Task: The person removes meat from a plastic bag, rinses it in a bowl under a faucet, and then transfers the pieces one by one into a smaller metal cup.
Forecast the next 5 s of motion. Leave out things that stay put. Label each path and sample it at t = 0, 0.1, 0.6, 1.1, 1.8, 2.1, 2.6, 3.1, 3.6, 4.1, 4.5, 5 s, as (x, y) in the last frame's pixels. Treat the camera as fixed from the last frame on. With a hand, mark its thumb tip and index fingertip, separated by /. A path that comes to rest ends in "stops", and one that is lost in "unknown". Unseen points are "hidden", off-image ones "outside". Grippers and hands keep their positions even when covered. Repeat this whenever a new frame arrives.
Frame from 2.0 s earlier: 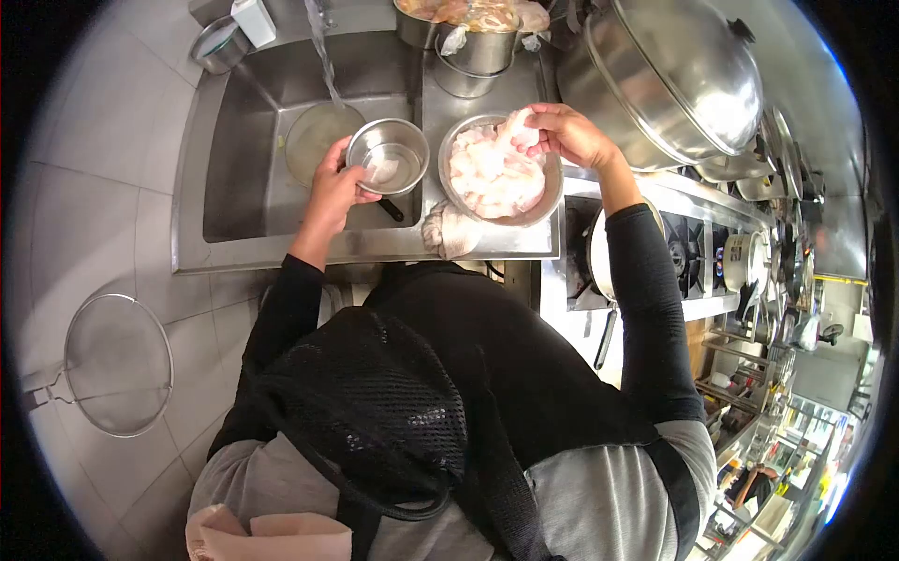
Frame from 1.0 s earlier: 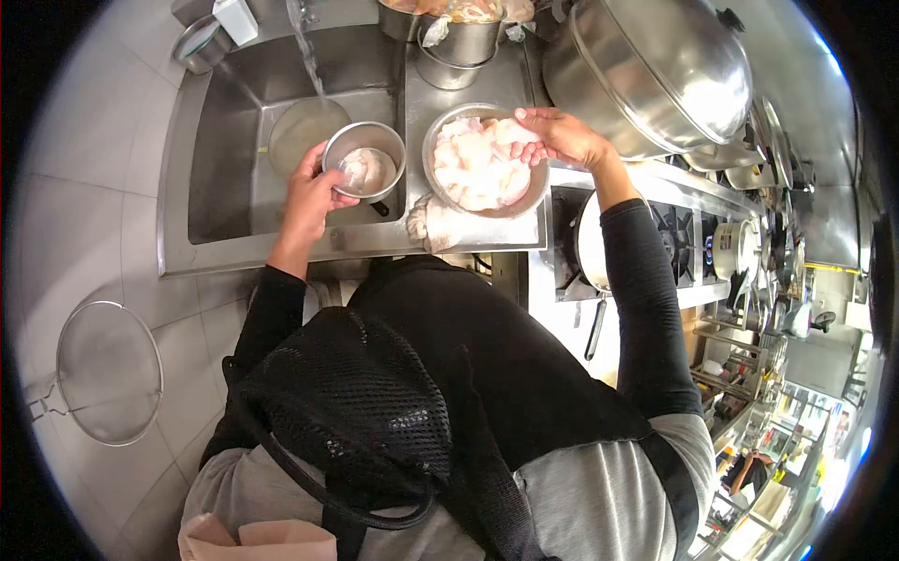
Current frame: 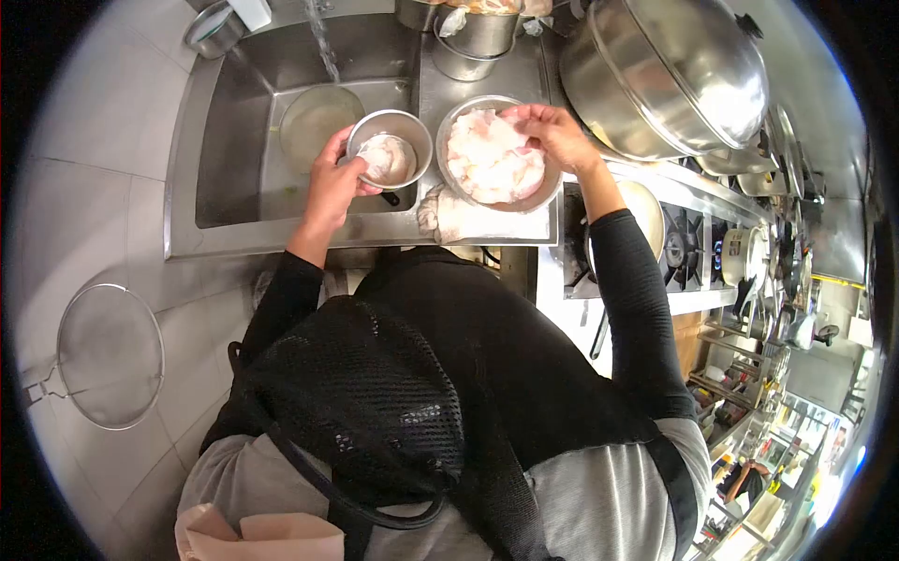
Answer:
small metal cup: (389, 149) (396, 149) (401, 151) (415, 128) (424, 133) (426, 125) (437, 131) (430, 127) (429, 132) (443, 134) (416, 130) (418, 126)
pale raw meat piece: hidden hidden hidden hidden (523, 151) (539, 126) hidden hidden hidden hidden hidden hidden
pale raw meat piece: hidden hidden hidden hidden hidden hidden hidden hidden hidden hidden (520, 128) (522, 105)
left hand: (365, 157)/(361, 124) (373, 158)/(368, 125) (374, 161)/(371, 127) (390, 139)/(387, 106) (398, 144)/(394, 110) (401, 136)/(395, 101) (413, 140)/(411, 102) (403, 136)/(400, 99) (402, 140)/(400, 106) (415, 140)/(415, 106) (390, 138)/(386, 103) (390, 134)/(385, 97)
right hand: (513, 122)/(503, 114) (512, 110)/(498, 101) (487, 140)/(493, 133) (513, 112)/(515, 112) (531, 163)/(522, 148) (551, 128)/(531, 106) (508, 188)/(512, 177) (546, 141)/(533, 131) (522, 150)/(518, 142) (517, 99)/(502, 92) (518, 137)/(510, 127) (512, 92)/(497, 89)

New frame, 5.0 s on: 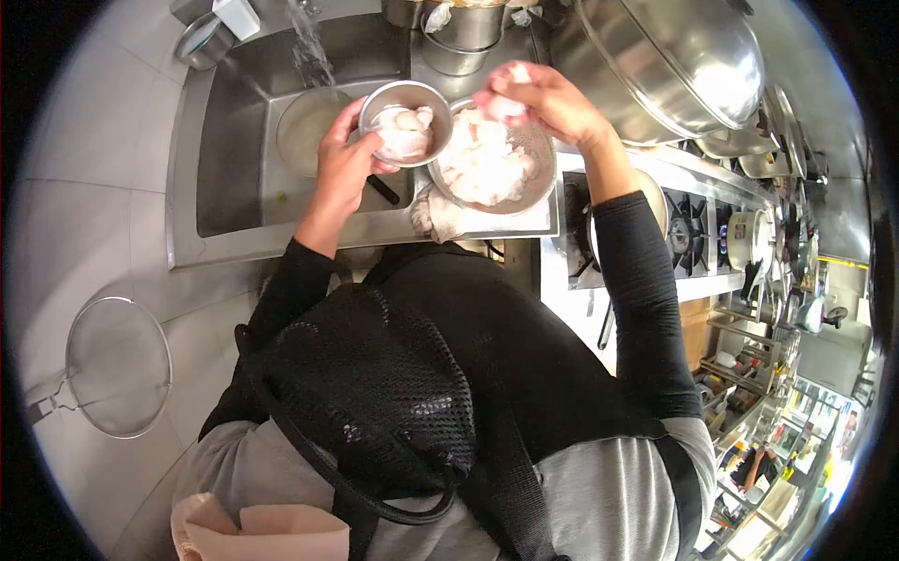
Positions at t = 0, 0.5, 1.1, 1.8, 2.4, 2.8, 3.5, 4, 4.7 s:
small metal cup: (406, 123) (382, 134) (390, 128) (396, 138) (403, 133) (413, 133) (390, 125) stops
pale raw meat piece: hidden (500, 126) (518, 133) (394, 146) (401, 139) hidden hidden hidden hidden
pale raw meat piece: hidden hidden hidden hidden (520, 118) (411, 137) (390, 130) stops
left hand: (378, 133)/(371, 97) (355, 148)/(350, 114) (364, 139)/(356, 104) (369, 151)/(363, 116) (379, 143)/(374, 107) (385, 141)/(381, 106) (368, 132)/(362, 102) stops
right hand: (497, 83)/(482, 81) (500, 134)/(499, 127) (527, 116)/(520, 123) (504, 161)/(499, 142) (526, 93)/(522, 98) (467, 97)/(461, 80) (486, 144)/(479, 125) (509, 117)/(502, 122) (514, 161)/(507, 140)

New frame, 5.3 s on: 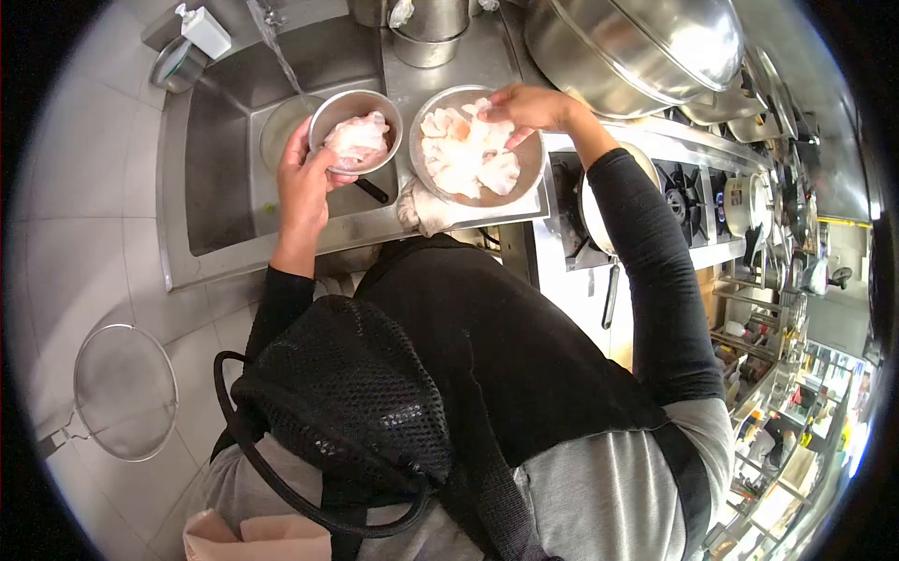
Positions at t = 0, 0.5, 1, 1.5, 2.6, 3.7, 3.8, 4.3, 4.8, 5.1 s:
small metal cup: (355, 132) (360, 131) (356, 132) (376, 139) (405, 142) (363, 132) (358, 133) stops
pale raw meat piece: (357, 137) (360, 137) (357, 139) (375, 145) hidden hidden hidden hidden hidden hidden
pale raw meat piece: hidden hidden hidden (465, 100) (407, 149) (370, 140) (365, 141) stops
left hand: (333, 147)/(322, 116) (336, 145)/(325, 111) (333, 147)/(319, 116) (350, 150)/(342, 114) (378, 153)/(370, 114) (339, 147)/(331, 114) (334, 147)/(325, 116) (328, 141)/(319, 109) (331, 146)/(321, 113) (331, 148)/(323, 115)
right hand: (480, 110)/(479, 111) (460, 161)/(465, 137) (501, 154)/(492, 154) (457, 93)/(461, 105) (489, 125)/(494, 125) (482, 118)/(475, 129) (484, 118)/(478, 131) (470, 119)/(471, 101) (498, 107)/(492, 104) (459, 155)/(449, 125)

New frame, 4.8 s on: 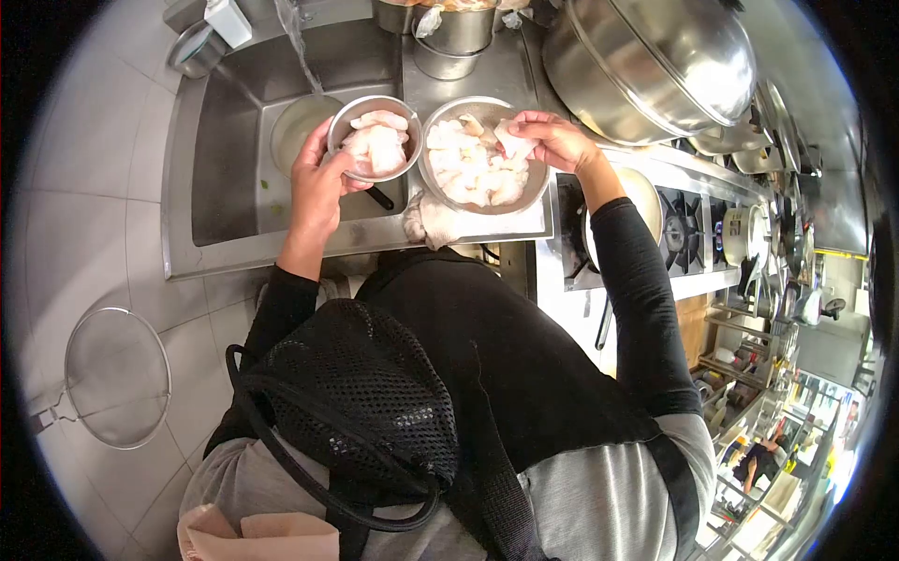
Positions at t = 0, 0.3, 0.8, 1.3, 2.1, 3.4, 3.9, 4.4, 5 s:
right hand: (516, 127)/(510, 124) (473, 171)/(465, 140) (497, 144)/(491, 124) (477, 135)/(471, 125) (478, 139)/(472, 122) (504, 138)/(511, 142) (495, 143)/(477, 122) (481, 135)/(471, 114) (507, 124)/(503, 124)

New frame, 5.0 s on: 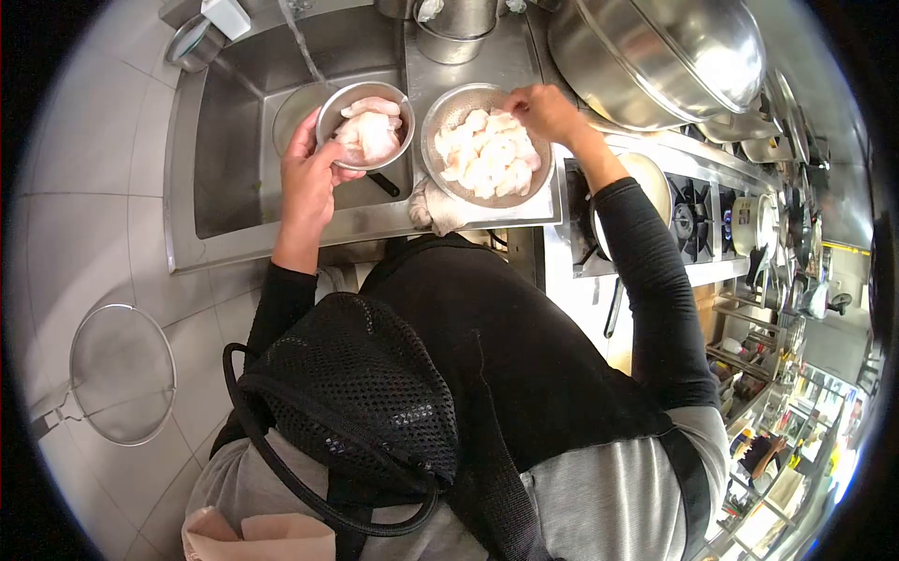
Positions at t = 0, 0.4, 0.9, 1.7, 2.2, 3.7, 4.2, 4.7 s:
small metal cup: (365, 125) (365, 126) (362, 125) (363, 121) (368, 123) (374, 127) (366, 126) (401, 88)
pale raw meat piece: (374, 133) (375, 135) (370, 135) (372, 133) (376, 132) (369, 140) (371, 138) (404, 96)
left hand: (341, 140)/(331, 108) (342, 139)/(331, 105) (338, 141)/(329, 107) (341, 138)/(331, 104) (344, 139)/(333, 104) (341, 149)/(326, 112) (341, 144)/(329, 110) (385, 101)/(368, 75)
right hand: (512, 108)/(508, 107) (509, 134)/(495, 123) (505, 125)/(498, 128) (513, 105)/(498, 111) (478, 169)/(467, 163) (494, 155)/(487, 155) (530, 135)/(512, 126) (486, 184)/(490, 140)

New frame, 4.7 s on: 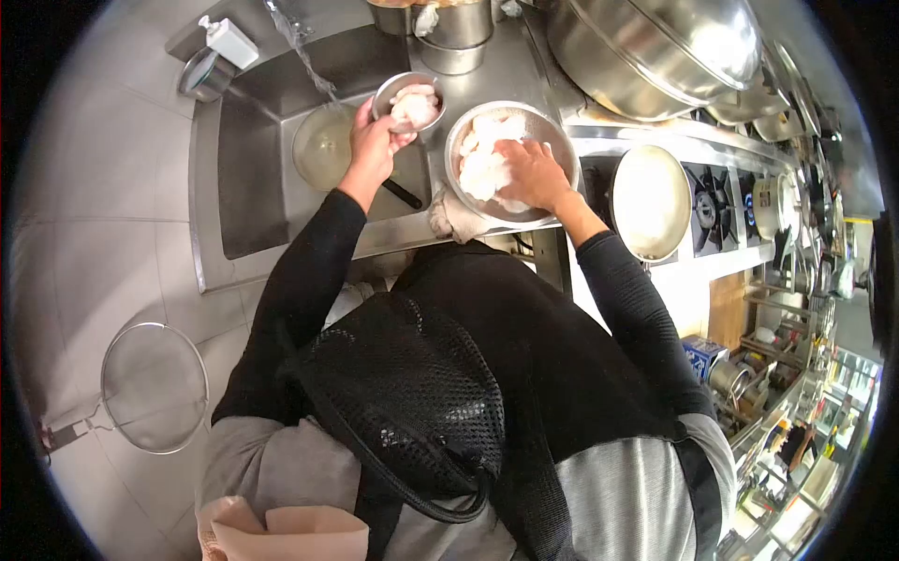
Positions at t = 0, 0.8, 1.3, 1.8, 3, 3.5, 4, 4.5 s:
small metal cup: (409, 102) (472, 93) stops
pale raw meat piece: (414, 109) (460, 106) (460, 106) (460, 106) hidden hidden hidden hidden
pale raw meat piece: hidden hidden hidden hidden (513, 134) (512, 113) (478, 106) (448, 101)
left hand: (397, 116)/(378, 93) (521, 150)/(523, 135) (502, 136)/(509, 122) (519, 150)/(525, 138) (501, 133)/(505, 116) (494, 91)/(498, 91) (477, 112)/(477, 98) (504, 158)/(504, 146)
right hand: (503, 188)/(503, 145) (544, 147)/(536, 123) (539, 139)/(533, 131) (542, 160)/(537, 153) (529, 140)/(528, 141) (545, 125)/(535, 130) (510, 145)/(501, 132) (558, 153)/(544, 131)

